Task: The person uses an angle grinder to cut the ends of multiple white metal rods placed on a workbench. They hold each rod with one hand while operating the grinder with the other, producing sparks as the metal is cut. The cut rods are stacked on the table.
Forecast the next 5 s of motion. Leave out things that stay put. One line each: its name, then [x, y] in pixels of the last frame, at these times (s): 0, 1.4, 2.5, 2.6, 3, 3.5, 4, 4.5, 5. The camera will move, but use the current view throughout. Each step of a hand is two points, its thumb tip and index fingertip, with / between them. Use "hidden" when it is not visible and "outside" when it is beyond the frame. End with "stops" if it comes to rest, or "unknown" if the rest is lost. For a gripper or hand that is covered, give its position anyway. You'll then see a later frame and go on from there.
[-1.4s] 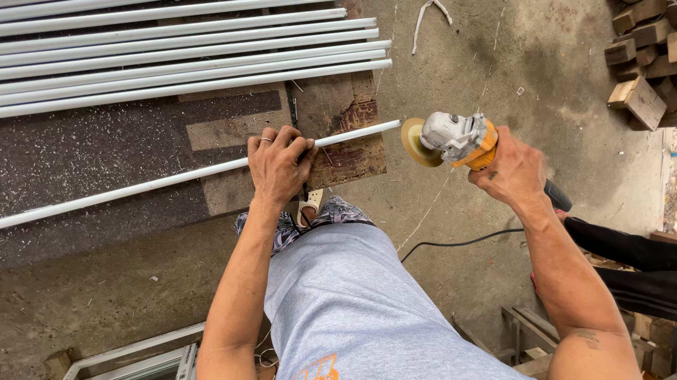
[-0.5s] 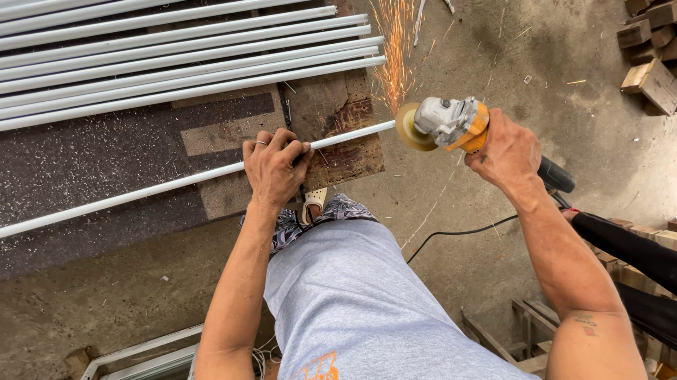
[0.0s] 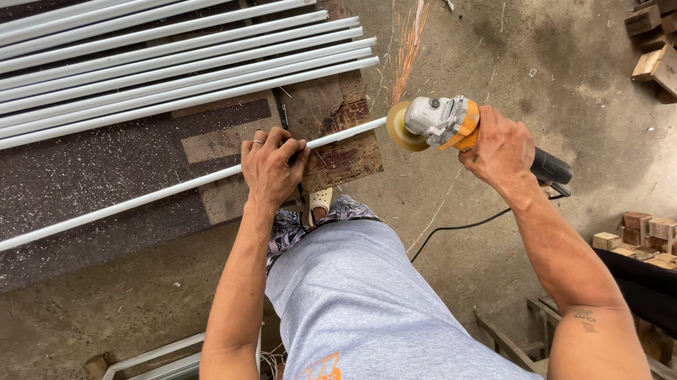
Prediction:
orange angle grinder: [461, 127] [457, 128] [465, 129] [464, 129] [463, 128] [453, 128] [455, 115] [457, 130] [451, 116]
right hand: [465, 155]/[480, 117] [458, 156]/[476, 119] [464, 161]/[483, 124] [462, 163]/[480, 127] [462, 159]/[481, 123] [455, 156]/[472, 123] [461, 144]/[475, 108] [458, 160]/[477, 126] [458, 143]/[472, 110]

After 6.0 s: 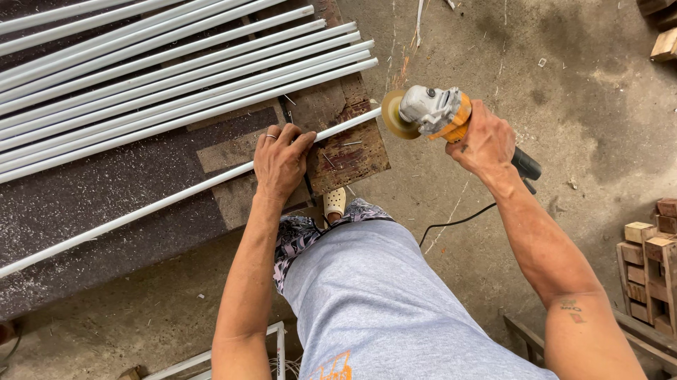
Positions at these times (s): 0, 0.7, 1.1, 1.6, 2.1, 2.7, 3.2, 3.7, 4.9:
orange angle grinder: [452, 118] [450, 119] [460, 136] [451, 181] [441, 214] [444, 210] [418, 253] [426, 251] [472, 228]
white metal rod: [193, 191] [189, 190] [194, 189] [71, 143] [68, 90] [130, 76] hidden hidden hidden
white metal rod: [188, 119] [188, 119] [188, 119] [188, 119] [188, 119] [188, 119] [188, 119] [188, 119] [201, 195]
bunch of white metal rods: [184, 104] [184, 104] [184, 104] [184, 104] [184, 104] [184, 104] [184, 104] [159, 125] [189, 183]
left hand: [305, 143]/[312, 135] [302, 139]/[312, 133] [309, 143]/[308, 131] [219, 70]/[237, 55] [192, 29]/[204, 27] [233, 36]/[227, 20] [172, 114]/[146, 90] [175, 121]/[142, 103] [274, 163]/[261, 159]
right hand: [453, 147]/[469, 108] [448, 150]/[466, 114] [448, 156]/[463, 125] [438, 192]/[443, 174] [427, 221]/[440, 203] [415, 219]/[428, 185] [404, 257]/[419, 235] [413, 256]/[422, 234] [467, 239]/[461, 214]

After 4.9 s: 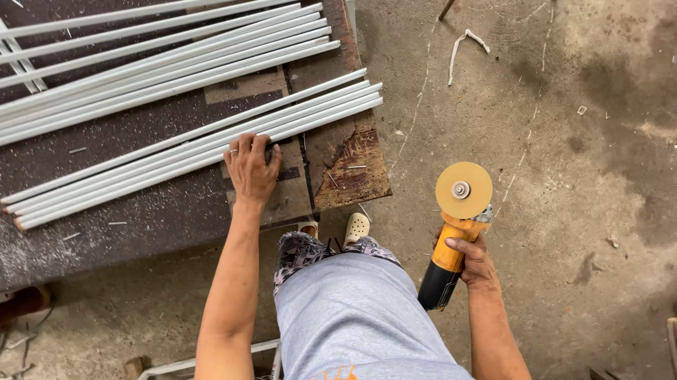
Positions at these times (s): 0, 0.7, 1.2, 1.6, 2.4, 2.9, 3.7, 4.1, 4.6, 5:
orange angle grinder: [456, 234] [479, 217] [452, 191] [436, 184] [435, 184] [435, 180] [437, 180] [437, 184] [440, 186] [444, 185]
white metal rod: [206, 161] [216, 173] [224, 167] [225, 166] [217, 174] [216, 175] [216, 173] [215, 178] stops
bunch of white metal rods: [198, 148] [221, 136] stops
left hand: [277, 146]/[265, 141] [294, 165]/[285, 151] [301, 159]/[298, 154] [304, 159]/[295, 161] [308, 164]/[300, 167] stops
right hand: [449, 243]/[448, 221] [462, 229]/[470, 206] [443, 208]/[449, 181] [422, 198]/[425, 176] [419, 198]/[427, 174] [419, 193]/[430, 164] [421, 194]/[428, 172] [423, 199]/[431, 174] stops

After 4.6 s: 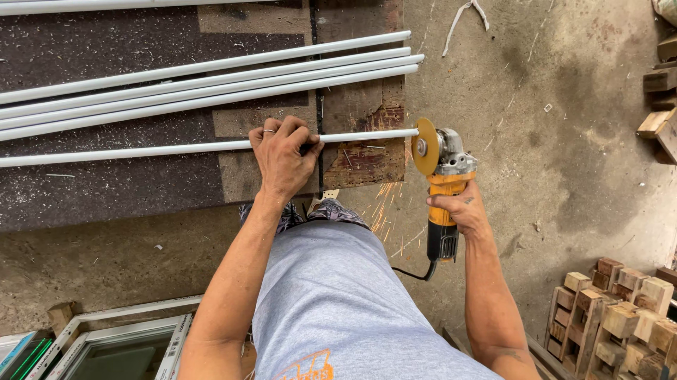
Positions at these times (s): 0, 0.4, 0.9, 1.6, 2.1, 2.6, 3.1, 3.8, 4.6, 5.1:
orange angle grinder: [447, 187] [452, 188] [464, 175] [473, 164] [476, 172] [480, 159] [492, 155] [476, 161] [479, 157] [483, 164]
white metal rod: [204, 147] [203, 145] [206, 144] [213, 141] [215, 140] [207, 140] [213, 138] [208, 136] [210, 132] [215, 131]
left hand: [323, 144]/[311, 144] [322, 141]/[313, 143] [322, 138]/[314, 140] [328, 137]/[319, 137] [330, 137]/[323, 135] [330, 138]/[323, 139] [331, 136]/[322, 136] stops
right hand: [430, 200]/[439, 176] [434, 200]/[444, 175] [454, 196]/[480, 167] [467, 186]/[491, 161] [470, 194]/[495, 167] [474, 185]/[500, 157] [481, 185]/[509, 155] [469, 187]/[494, 160] [472, 181]/[498, 154] [475, 191]/[504, 163]

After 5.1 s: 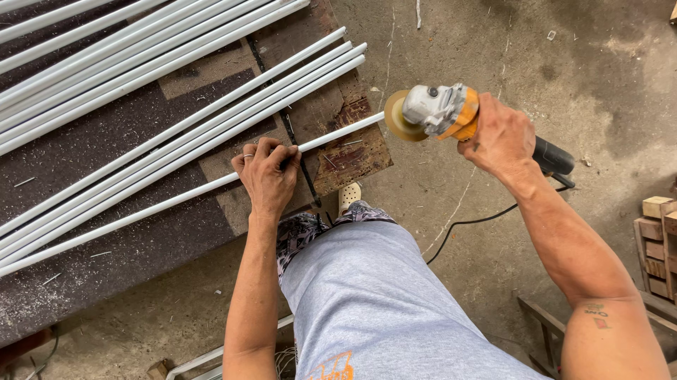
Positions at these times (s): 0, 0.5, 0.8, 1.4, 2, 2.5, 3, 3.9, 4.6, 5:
orange angle grinder: [462, 116] [464, 100] [455, 112] [460, 110] [458, 111] [467, 117] [465, 130] [454, 133] [457, 120] [457, 135]
white metal rod: [193, 192] [190, 194] [188, 193] [188, 192] [187, 196] [195, 201] [191, 202] [194, 200] [199, 211] [194, 215]
right hand: [466, 146]/[482, 107] [471, 125]/[485, 91] [464, 139]/[476, 101] [465, 139]/[479, 100] [465, 140]/[480, 102] [471, 149]/[490, 111] [466, 157]/[482, 120] [452, 165]/[472, 125] [455, 153]/[475, 116] [458, 167]/[476, 131]

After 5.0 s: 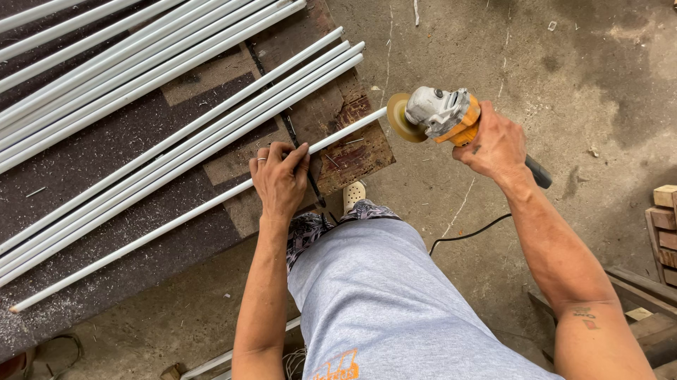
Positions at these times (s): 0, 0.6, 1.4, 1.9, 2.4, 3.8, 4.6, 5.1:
orange angle grinder: [458, 121] [452, 116] [455, 124] [459, 93] [462, 118] [457, 141] [475, 61] [400, 131]
white metal rod: [201, 210] [198, 211] [198, 208] [196, 207] [199, 207] outside outside outside
left hand: [309, 155]/[305, 148] [309, 153]/[307, 148] [308, 154]/[308, 147] [311, 154]/[309, 148] [308, 152]/[307, 148] [275, 164]/[275, 140] unknown
right hand: [460, 154]/[477, 117] [458, 142]/[470, 110] [457, 152]/[475, 114] [470, 123]/[482, 85] [464, 149]/[480, 108] [442, 155]/[442, 128] [410, 138]/[403, 118] [390, 168]/[381, 147]

